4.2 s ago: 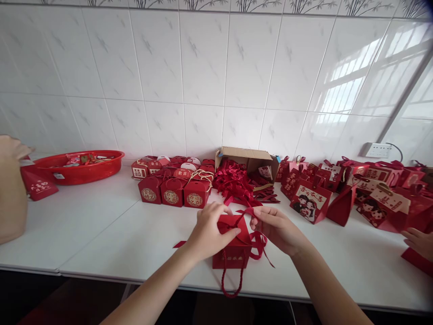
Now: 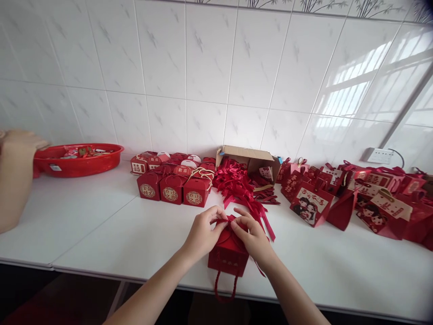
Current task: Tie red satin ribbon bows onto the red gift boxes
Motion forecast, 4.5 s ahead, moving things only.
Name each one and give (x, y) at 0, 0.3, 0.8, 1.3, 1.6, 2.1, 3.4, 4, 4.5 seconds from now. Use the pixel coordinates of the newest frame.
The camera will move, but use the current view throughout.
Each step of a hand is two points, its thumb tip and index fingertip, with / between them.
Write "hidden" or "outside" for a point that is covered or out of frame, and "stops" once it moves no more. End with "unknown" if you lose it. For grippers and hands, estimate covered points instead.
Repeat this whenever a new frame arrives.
red satin ribbon: (229, 219) (230, 218) (230, 231) (226, 236) (227, 231) (228, 232) (222, 234) (221, 233) (226, 229)
left hand: (227, 221)/(228, 222) (226, 219)/(227, 214) (225, 226)/(230, 226) (222, 227)/(229, 230) (222, 226)/(230, 228) (221, 223)/(227, 217) (215, 219)/(225, 214) (226, 212)/(224, 216) (226, 210)/(222, 217)
right hand: (231, 221)/(230, 230) (229, 222)/(226, 231) (234, 222)/(228, 229) (241, 240)/(237, 233) (237, 226)/(228, 222) (239, 228)/(226, 227) (238, 233)/(218, 238) (236, 235)/(217, 241) (239, 228)/(235, 222)

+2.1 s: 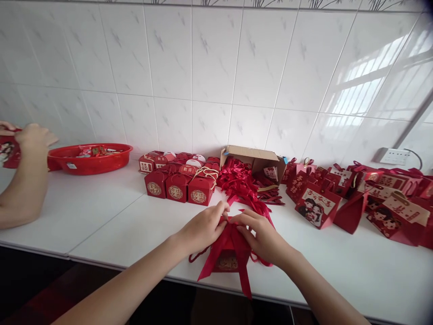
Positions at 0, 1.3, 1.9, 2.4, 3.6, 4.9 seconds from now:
left hand: (224, 221)/(229, 216) (218, 217)/(228, 212) (228, 210)/(227, 214) (228, 209)/(225, 215) (236, 229)/(227, 217) (226, 210)/(226, 216)
right hand: (242, 226)/(228, 225) (240, 231)/(221, 235) (239, 233)/(220, 239) (241, 226)/(237, 221) (246, 214)/(252, 218) (239, 229)/(232, 231)

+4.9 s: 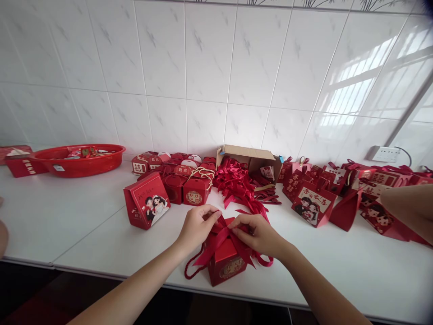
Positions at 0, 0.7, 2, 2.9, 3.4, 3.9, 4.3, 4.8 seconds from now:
red satin ribbon: (224, 232) (228, 231) (232, 237) (227, 239) (224, 235) (219, 235) (221, 234) (225, 242)
left hand: (222, 211)/(222, 218) (231, 227)/(221, 228) (234, 235)/(233, 229) (218, 221)/(221, 217) (216, 224)/(222, 222) (214, 221)/(223, 221) (215, 221)/(223, 220) (216, 234)/(217, 209)
right hand: (235, 231)/(228, 233) (234, 224)/(232, 224) (244, 219)/(242, 217) (242, 279)/(239, 212) (232, 236)/(231, 236) (231, 240)/(231, 242) (230, 238)/(231, 238) (238, 287)/(240, 216)

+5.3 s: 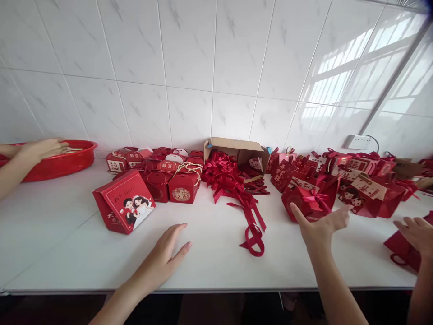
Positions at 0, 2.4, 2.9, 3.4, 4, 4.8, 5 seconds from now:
red gift box with red cord handle: (306, 206) (315, 219) stops
red gift box with gold rope handle: (183, 188) (183, 188) (183, 188) (184, 186) (189, 222) (195, 223) (194, 223)
red satin ribbon: (253, 238) hidden hidden (267, 186) (242, 202) (229, 208) (229, 208)
left hand: (186, 242)/(187, 225) (42, 279)/(123, 237) unknown
right hand: (290, 204)/(342, 199) outside unknown

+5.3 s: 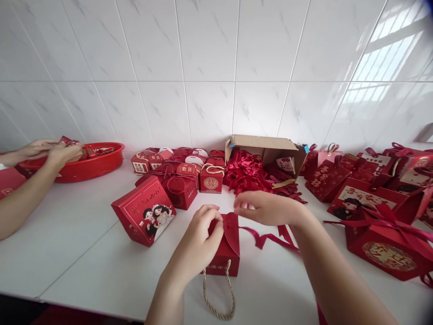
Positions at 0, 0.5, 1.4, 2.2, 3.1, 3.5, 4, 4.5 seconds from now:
red satin ribbon: (261, 239) (242, 229) (256, 233) (241, 243) (226, 229) (234, 222) (235, 219) (233, 223)
left hand: (221, 221)/(223, 229) (209, 206)/(214, 209) (214, 235)/(207, 222) (201, 225)/(204, 213) (166, 209)/(162, 211) (179, 206)/(175, 201) (208, 223)/(204, 228) (192, 245)/(195, 259)
right hand: (236, 211)/(238, 216) (228, 216)/(222, 219) (277, 162)/(274, 174) (219, 222)/(225, 227) (223, 207)/(228, 216) (259, 230)/(253, 225) (255, 225)/(257, 229) (254, 258)/(264, 278)

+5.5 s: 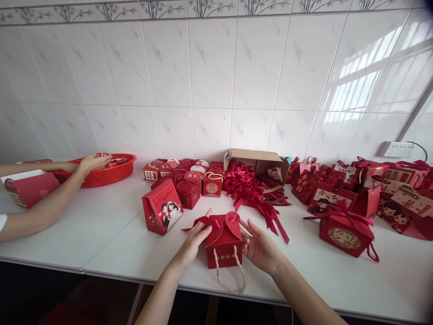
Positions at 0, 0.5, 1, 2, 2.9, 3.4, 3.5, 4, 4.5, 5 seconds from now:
red satin ribbon: (226, 220) (227, 222) (228, 222) (226, 227) (230, 220) (231, 220) (230, 220) (232, 216) (230, 216) (233, 202)
left hand: (211, 223)/(211, 210) (214, 225)/(210, 210) (208, 222)/(207, 211) (182, 224)/(183, 220) (219, 164)/(221, 170) (220, 160)/(220, 174) (220, 158)/(220, 171) (238, 171)/(233, 186) (226, 180)/(226, 177) (207, 186)/(203, 179)
right hand: (247, 219)/(239, 220) (248, 225)/(249, 226) (262, 210)/(262, 209) (271, 222)/(270, 220) (252, 161)/(241, 163) (252, 162)/(244, 172) (252, 162)/(244, 172) (241, 172)/(234, 168) (244, 186)/(232, 187) (269, 187)/(260, 189)

